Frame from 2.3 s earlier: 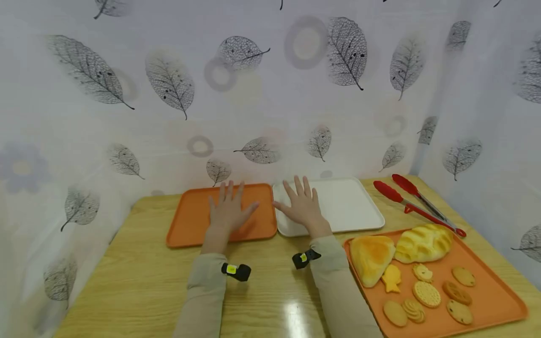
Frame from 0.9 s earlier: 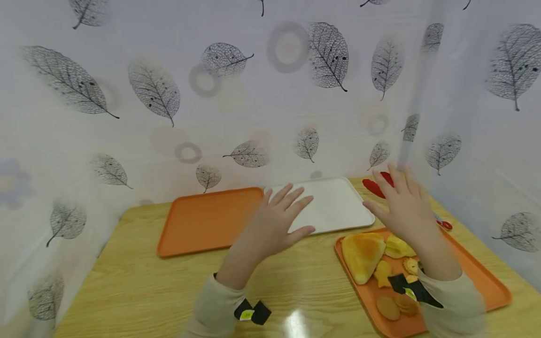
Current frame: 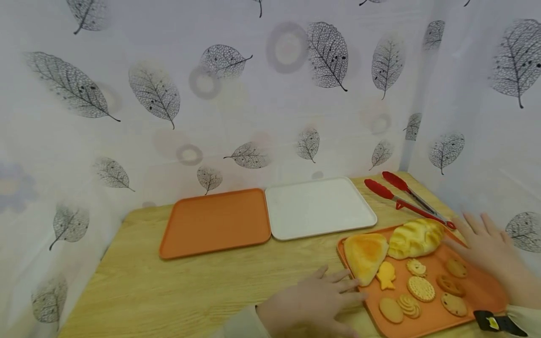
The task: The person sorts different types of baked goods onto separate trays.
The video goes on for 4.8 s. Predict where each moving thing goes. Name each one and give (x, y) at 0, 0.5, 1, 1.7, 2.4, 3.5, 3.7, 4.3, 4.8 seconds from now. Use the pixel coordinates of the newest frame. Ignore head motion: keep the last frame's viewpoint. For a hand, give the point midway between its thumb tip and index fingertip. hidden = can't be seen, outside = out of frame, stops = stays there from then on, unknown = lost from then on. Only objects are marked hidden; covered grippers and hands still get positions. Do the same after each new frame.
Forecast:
large orange tray: (425, 280) (425, 278) (418, 280) (370, 286) (319, 290) (284, 292) stops
long ridged bread roll: (416, 239) (416, 239) (409, 241) (368, 247) (325, 252) (297, 253) stops
triangular bread: (365, 254) (365, 254) (357, 256) (313, 260) (266, 265) (239, 265) stops
fish-shaped cookie: (386, 275) (386, 275) (377, 277) (327, 281) (278, 288) (248, 287) stops
small scalloped cookie: (417, 268) (417, 268) (408, 270) (361, 277) (312, 283) (282, 283) stops
left hand: (367, 315) (366, 320) (356, 317) (301, 319) (247, 321) (217, 298) stops

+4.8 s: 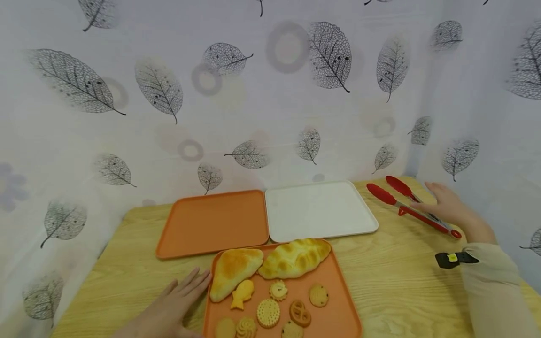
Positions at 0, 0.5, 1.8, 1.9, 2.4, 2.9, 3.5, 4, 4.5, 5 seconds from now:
red-tipped metal tongs: (413, 206) (411, 204) (406, 196) (405, 193) (396, 188) (360, 217) (338, 240) (339, 240) (339, 236) (343, 221)
long ridged bread roll: (295, 258) (295, 258) (295, 258) (295, 258) (295, 258) (295, 258) (295, 258) (295, 258) (294, 253) (295, 233)
right hand: (418, 192) (417, 207) (413, 205) (412, 201) (399, 189) (369, 216) (344, 239) (344, 238) (346, 236) (351, 222)

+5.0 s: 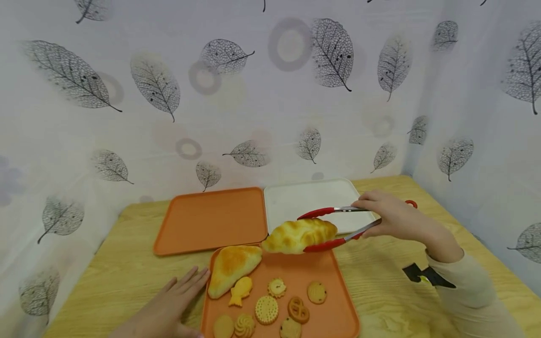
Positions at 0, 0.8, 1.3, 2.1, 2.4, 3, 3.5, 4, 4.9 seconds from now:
red-tipped metal tongs: (351, 223) (317, 202) (283, 190) (263, 191) (264, 191) (267, 190) (280, 194) (289, 220) (278, 237)
long ridged bread roll: (298, 236) (267, 212) (242, 200) (229, 200) stops
right hand: (356, 224) (323, 202) (290, 191) (267, 192) (267, 193) (270, 191) (286, 196) (296, 221) (285, 235)

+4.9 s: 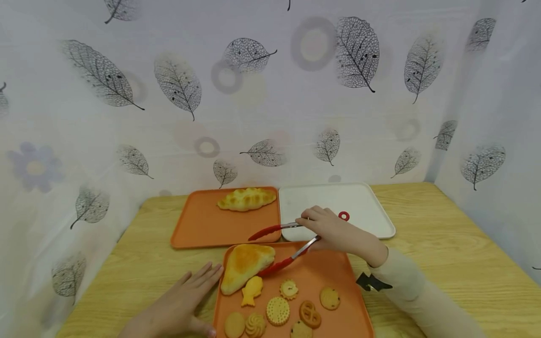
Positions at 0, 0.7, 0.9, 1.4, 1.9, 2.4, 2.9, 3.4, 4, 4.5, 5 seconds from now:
red-tipped metal tongs: (295, 239) (294, 239) (298, 236) (311, 216) (294, 203) (263, 196) (246, 204) (239, 210) (249, 204) (281, 209) (296, 237)
triangular bread: (246, 264) (246, 263) (249, 261) (258, 233) (244, 217) (218, 213) (205, 224) (198, 230) (199, 224) stops
right hand: (302, 238) (303, 238) (306, 234) (317, 217) (301, 203) (269, 198) (251, 205) (245, 212) (254, 204) (287, 209) (306, 235)

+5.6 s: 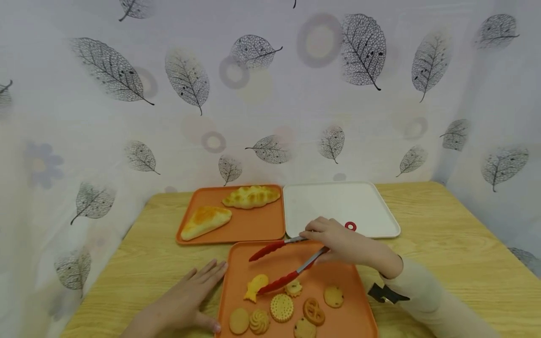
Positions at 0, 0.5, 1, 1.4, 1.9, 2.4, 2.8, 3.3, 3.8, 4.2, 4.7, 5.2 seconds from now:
red-tipped metal tongs: (299, 253) (297, 261) (301, 254) (315, 236) (344, 204) (373, 191) (388, 190) (395, 192) (396, 190) (388, 186) (363, 191) (344, 213)
fish-shaped cookie: (256, 286) (256, 287) (261, 279) (270, 255) (299, 211) (330, 192) (349, 188) (358, 189) stops
right hand: (306, 251) (304, 259) (309, 253) (321, 235) (351, 206) (380, 194) (394, 192) (402, 194) (403, 193) (393, 188) (372, 194) (352, 213)

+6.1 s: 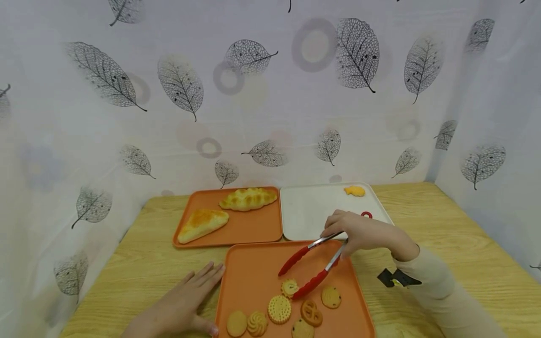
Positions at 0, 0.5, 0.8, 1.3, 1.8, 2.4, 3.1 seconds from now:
red-tipped metal tongs: (324, 253) (325, 245) (334, 233) (358, 212) (388, 200) (403, 203) (410, 209)
small scalloped cookie: (289, 288) (289, 273) (294, 256) (315, 225) (341, 204) (359, 206) (365, 214)
right hand: (329, 252) (331, 245) (340, 233) (366, 213) (394, 201) (410, 205) (417, 210)

